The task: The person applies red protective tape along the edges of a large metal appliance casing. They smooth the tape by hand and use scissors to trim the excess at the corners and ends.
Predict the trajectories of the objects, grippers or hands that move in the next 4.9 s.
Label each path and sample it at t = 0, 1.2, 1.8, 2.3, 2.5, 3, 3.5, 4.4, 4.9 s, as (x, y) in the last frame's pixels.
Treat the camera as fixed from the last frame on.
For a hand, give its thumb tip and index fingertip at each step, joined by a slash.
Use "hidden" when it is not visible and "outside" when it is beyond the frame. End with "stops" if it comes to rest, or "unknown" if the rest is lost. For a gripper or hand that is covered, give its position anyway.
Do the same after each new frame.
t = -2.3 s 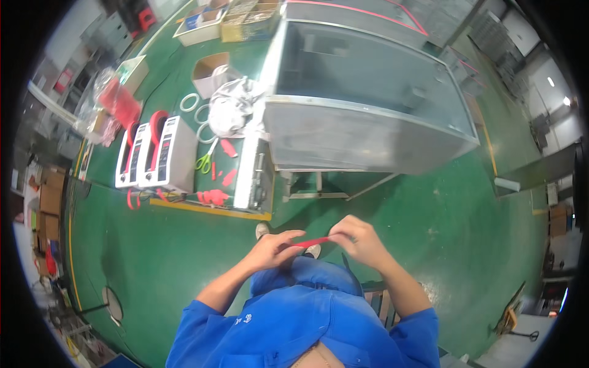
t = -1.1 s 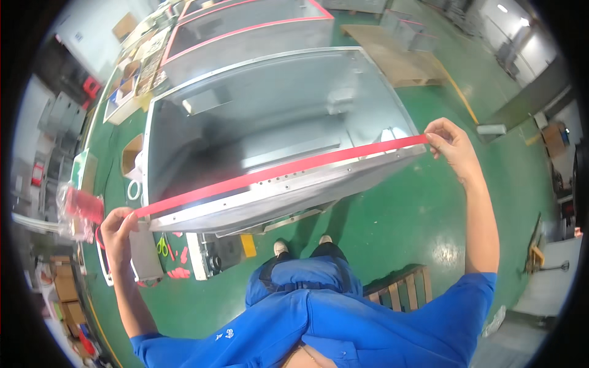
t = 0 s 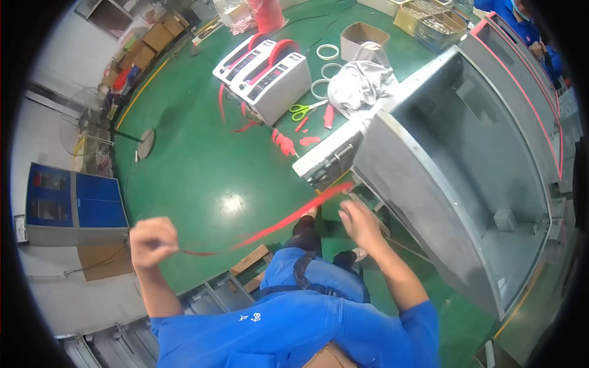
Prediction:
long red tape strip: (267, 231) (239, 231) (226, 256) (248, 254) (247, 252) (237, 253) (230, 253) (225, 251) (242, 239)
red utility knife: (329, 115) (466, 262) (470, 272) (471, 269) (469, 269) (475, 274) (472, 274) (461, 255) (328, 165)
left hand: (176, 248)/(172, 247) (147, 235)/(147, 229) (153, 257)/(155, 250) (165, 244)/(159, 235) (168, 242)/(162, 233) (167, 240)/(164, 232) (167, 240)/(163, 231) (169, 233)/(167, 225) (195, 229)/(193, 222)
right hand: (342, 215)/(344, 206) (461, 253)/(469, 259) (478, 268)/(461, 264) (484, 267)/(465, 268) (484, 268)/(466, 268) (487, 267)/(467, 275) (484, 268)/(465, 269) (478, 261)/(460, 258) (329, 145)/(333, 149)

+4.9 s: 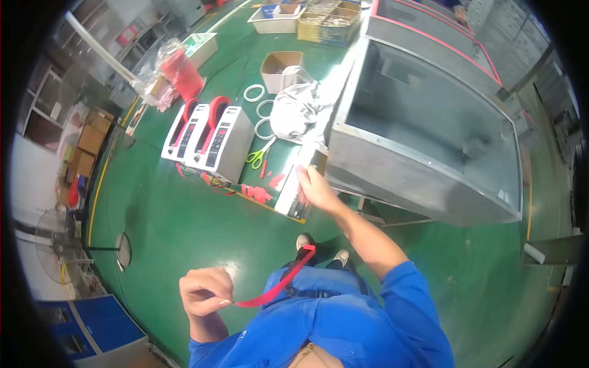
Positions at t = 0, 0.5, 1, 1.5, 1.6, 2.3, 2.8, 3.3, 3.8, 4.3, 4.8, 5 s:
long red tape strip: (276, 290) (267, 237) (370, 208) (474, 174) (478, 176) (469, 178) (462, 187) stops
red utility knife: (303, 193) (275, 152) stops
left hand: (231, 304)/(226, 298) (194, 210)/(191, 209) (220, 131)/(222, 122) (291, 101)/(292, 101) (301, 105)/(300, 105) (303, 111)/(299, 110) (283, 114)/(283, 110) (273, 123)/(285, 113) (278, 122)/(291, 113) (278, 122)/(291, 111) (281, 111)/(279, 109) (284, 113)/(282, 110)
right hand: (297, 175)/(301, 177) (336, 257)/(332, 254) (470, 265)/(467, 264) (527, 216)/(527, 221) (528, 212)/(530, 217) (524, 204)/(522, 204) (520, 210)/(519, 212) stops

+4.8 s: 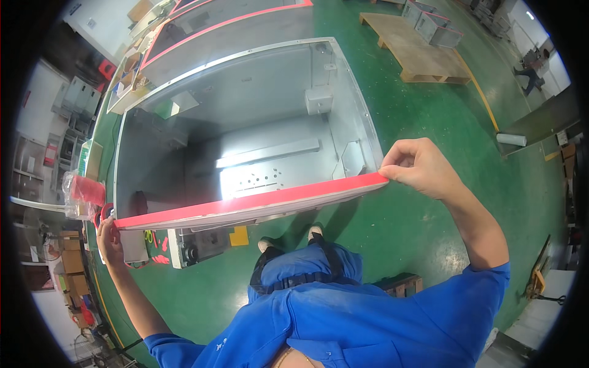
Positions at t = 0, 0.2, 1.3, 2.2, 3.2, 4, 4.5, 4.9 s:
long red tape strip: (252, 201) (252, 202) (218, 207) (190, 211) (172, 215) (166, 216) (163, 217) (154, 220)
left hand: (108, 221)/(108, 219) (110, 221)/(109, 219) (115, 221)/(116, 225) (122, 220)/(119, 222) (122, 218)/(121, 219) stops
right hand: (384, 171)/(388, 170) (385, 171)/(388, 170) (394, 167)/(397, 163) (271, 213)/(261, 183) (203, 227)/(185, 199) (203, 224)/(184, 203) (206, 222)/(184, 202) (172, 230)/(149, 209)

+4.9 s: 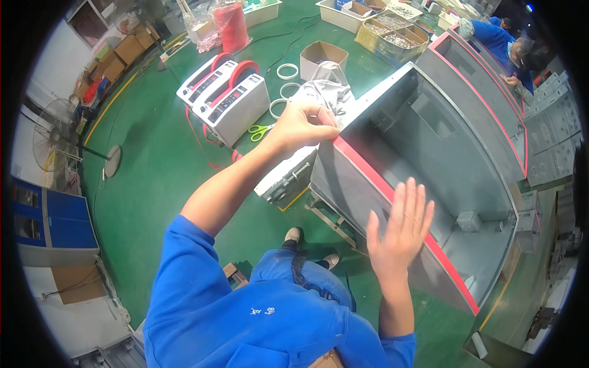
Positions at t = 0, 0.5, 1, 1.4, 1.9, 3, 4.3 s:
large grey metal casing: (419, 182) (419, 182) (419, 182) (422, 200) (412, 208) (422, 220) (424, 236)
long red tape strip: (398, 202) (408, 210) (400, 233) (480, 129) stops
left hand: (336, 135)/(332, 133) (328, 120)/(331, 104) (333, 147)/(343, 142) (353, 137)/(353, 132) (357, 220)/(356, 204) (371, 194)/(393, 175) (400, 255)/(417, 247)
right hand: (379, 215)/(400, 188) (338, 176)/(352, 145) (371, 215)/(396, 195) (469, 324)/(480, 319) (495, 304)/(500, 299) (330, 260)/(328, 248) (407, 343)/(402, 334)

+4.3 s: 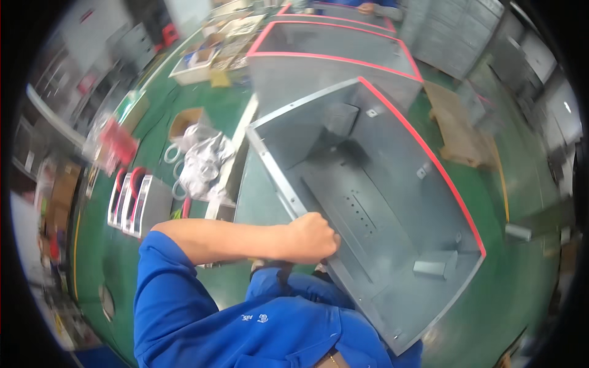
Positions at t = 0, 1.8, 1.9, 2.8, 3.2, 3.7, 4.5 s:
large grey metal casing: (368, 207) (324, 171) stops
long red tape strip: hidden (144, 270) (150, 272) (301, 281) (311, 268) (299, 254) (174, 312)
left hand: (316, 255)/(331, 237) (141, 272)/(142, 272) (147, 278)/(147, 278) (231, 286)/(232, 278) (221, 267)/(213, 239) (217, 244)/(203, 214) (147, 320)/(145, 319)
right hand: (426, 302)/(418, 296) (249, 285)/(252, 277) (236, 279)/(238, 269) (395, 272)/(396, 266) (426, 259)/(428, 259) (413, 262)/(417, 261) (226, 262)/(227, 257)

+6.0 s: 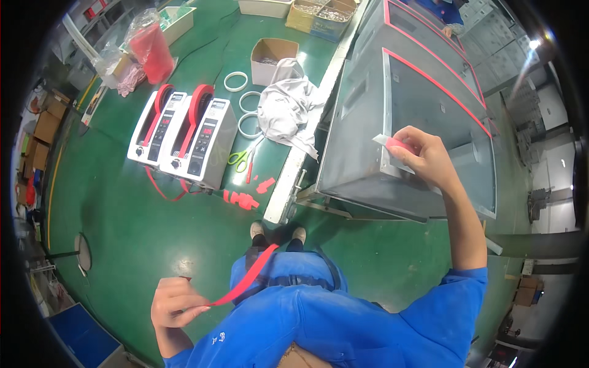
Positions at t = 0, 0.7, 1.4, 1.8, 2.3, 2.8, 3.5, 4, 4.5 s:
long red tape strip: (248, 279) (244, 281) (242, 280) (242, 280) (247, 283) (258, 269) (255, 258) (282, 288) (280, 248)
red utility knife: (396, 144) (393, 141) (393, 137) (392, 146) (393, 140) (396, 141) (398, 155) (401, 158) (395, 149)
left hand: (210, 308)/(206, 303) (215, 316)/(209, 310) (215, 314)/(209, 308) (215, 316)/(209, 309) (220, 320)/(214, 313) (226, 318)/(218, 312) (215, 319)/(208, 313) (219, 318)/(213, 312) (227, 322)/(221, 315)

